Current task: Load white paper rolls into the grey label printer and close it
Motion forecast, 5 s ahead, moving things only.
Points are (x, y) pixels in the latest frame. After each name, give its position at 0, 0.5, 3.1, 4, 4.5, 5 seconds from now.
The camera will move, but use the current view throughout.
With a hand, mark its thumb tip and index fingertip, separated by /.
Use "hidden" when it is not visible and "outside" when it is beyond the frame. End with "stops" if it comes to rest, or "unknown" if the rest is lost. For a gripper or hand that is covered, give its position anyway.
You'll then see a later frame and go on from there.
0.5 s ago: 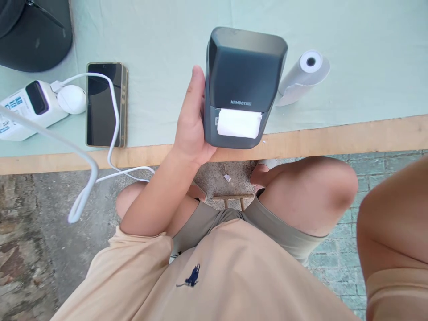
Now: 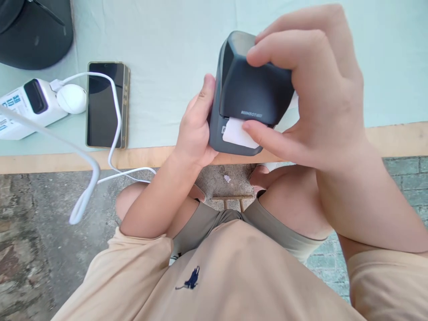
grey label printer: (249, 96) (256, 90) (248, 92) (248, 88) (246, 87) (252, 87)
thin white paper roll with wide core: (239, 132) (253, 99) hidden (353, 46) stops
white paper roll with narrow core: (307, 80) (307, 80) (297, 44) (257, 76) (243, 103) (248, 111)
left hand: (212, 75)/(255, 72) (230, 85)/(242, 94) (230, 83)/(252, 84) (232, 86)/(246, 87) (237, 96)/(233, 86) (247, 106)/(238, 85)
right hand: (254, 124)/(255, 57) (351, 27)/(327, 28) (282, 83)/(304, 12) (264, 97)/(288, 93) (251, 129)/(262, 119) unknown

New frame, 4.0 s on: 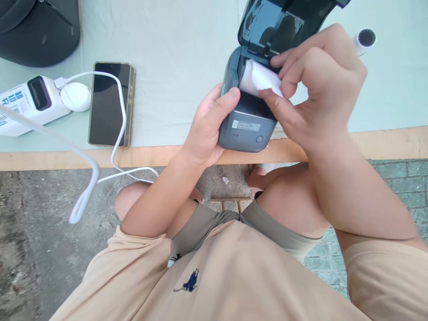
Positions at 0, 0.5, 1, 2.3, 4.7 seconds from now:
white paper roll with narrow core: (261, 80) (248, 105) (252, 112) (247, 138) (251, 140)
left hand: (238, 89)/(251, 90) (242, 98)/(238, 89) (251, 108)/(243, 88) (244, 84)/(247, 83) (221, 76)/(256, 70)
right hand: (266, 100)/(288, 97) (255, 130)/(265, 120) unknown

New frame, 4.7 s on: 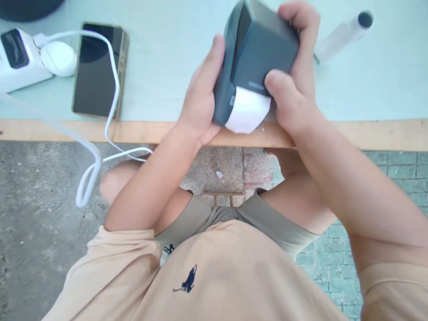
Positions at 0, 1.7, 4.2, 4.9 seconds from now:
grey label printer: (255, 64) (248, 51) (255, 57) (252, 64)
thin white paper roll with wide core: (343, 37) hidden (244, 89) (240, 113)
white paper roll with narrow core: (247, 111) hidden (300, 74) (300, 74)
left hand: (221, 32)/(258, 31) (220, 40)/(256, 43) (240, 76)/(240, 58) (241, 66)/(245, 60)

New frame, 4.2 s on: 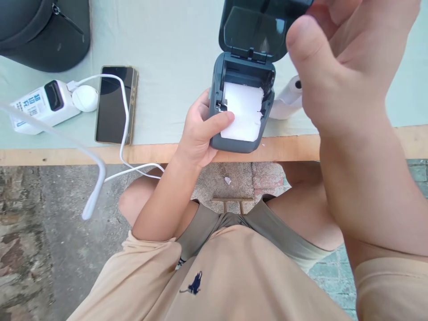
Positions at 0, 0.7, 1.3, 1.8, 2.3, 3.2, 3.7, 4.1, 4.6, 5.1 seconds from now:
thin white paper roll with wide core: (242, 109) (240, 132) (235, 137) (246, 107) (246, 104) hidden hidden hidden hidden hidden
white paper roll with narrow core: (288, 98) (288, 98) (288, 98) (288, 98) (288, 98) (288, 98) (288, 98) (288, 98) (299, 81) hidden
left hand: (232, 109)/(231, 93) (231, 102)/(236, 94) (209, 83)/(240, 82) (225, 90)/(240, 90) (228, 95)/(235, 90) (216, 84)/(239, 91) (207, 82)/(239, 89) (219, 80)/(251, 82) (211, 84)/(241, 91) (211, 83)/(234, 89)
right hand: (305, 35)/outside (258, 114)/(253, 73) (266, 128)/(256, 69) unknown

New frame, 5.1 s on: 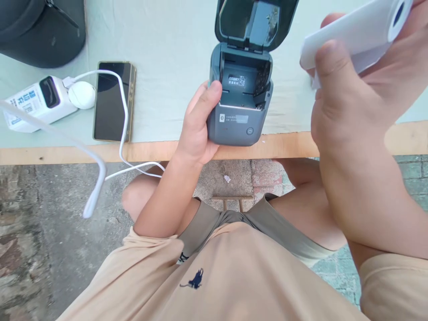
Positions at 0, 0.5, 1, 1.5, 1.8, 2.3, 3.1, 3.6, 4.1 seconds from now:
grey label printer: (242, 84) (246, 88) (239, 84) (248, 87) (243, 95) (243, 96) (246, 100) (247, 100) (243, 97)
white paper roll with narrow core: (354, 37) (258, 82) (235, 101) (246, 111) (243, 126) (239, 134) (241, 139) (242, 138) (236, 134)
left hand: (211, 80)/(234, 86) (227, 83)/(234, 81) (226, 97)/(225, 85) (241, 119)/(226, 69) (244, 124)/(224, 65) (225, 105)/(221, 64) (231, 104)/(234, 83) (205, 83)/(244, 75) (202, 78)/(242, 83)
right hand: (318, 63)/outside (263, 91)/(262, 81) (240, 132)/(241, 122) (304, 44)/outside (265, 108)/(263, 93) (267, 108)/(271, 53) (262, 117)/(273, 49) (277, 104)/(272, 47) (267, 115)/(279, 36)

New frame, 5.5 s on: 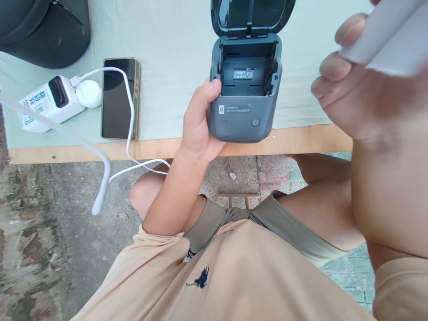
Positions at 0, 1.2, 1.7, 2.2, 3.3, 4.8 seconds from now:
grey label printer: (246, 82) (252, 81) (254, 80) (257, 86) (266, 83) (319, 84)
thin white paper roll with wide core: hidden (366, 48) (335, 55) (291, 65) (265, 104) (296, 137)
left hand: (219, 75)/(242, 73) (225, 71)/(246, 46) (230, 75)/(245, 70) (247, 82)/(249, 62) (257, 105)/(247, 63) unknown

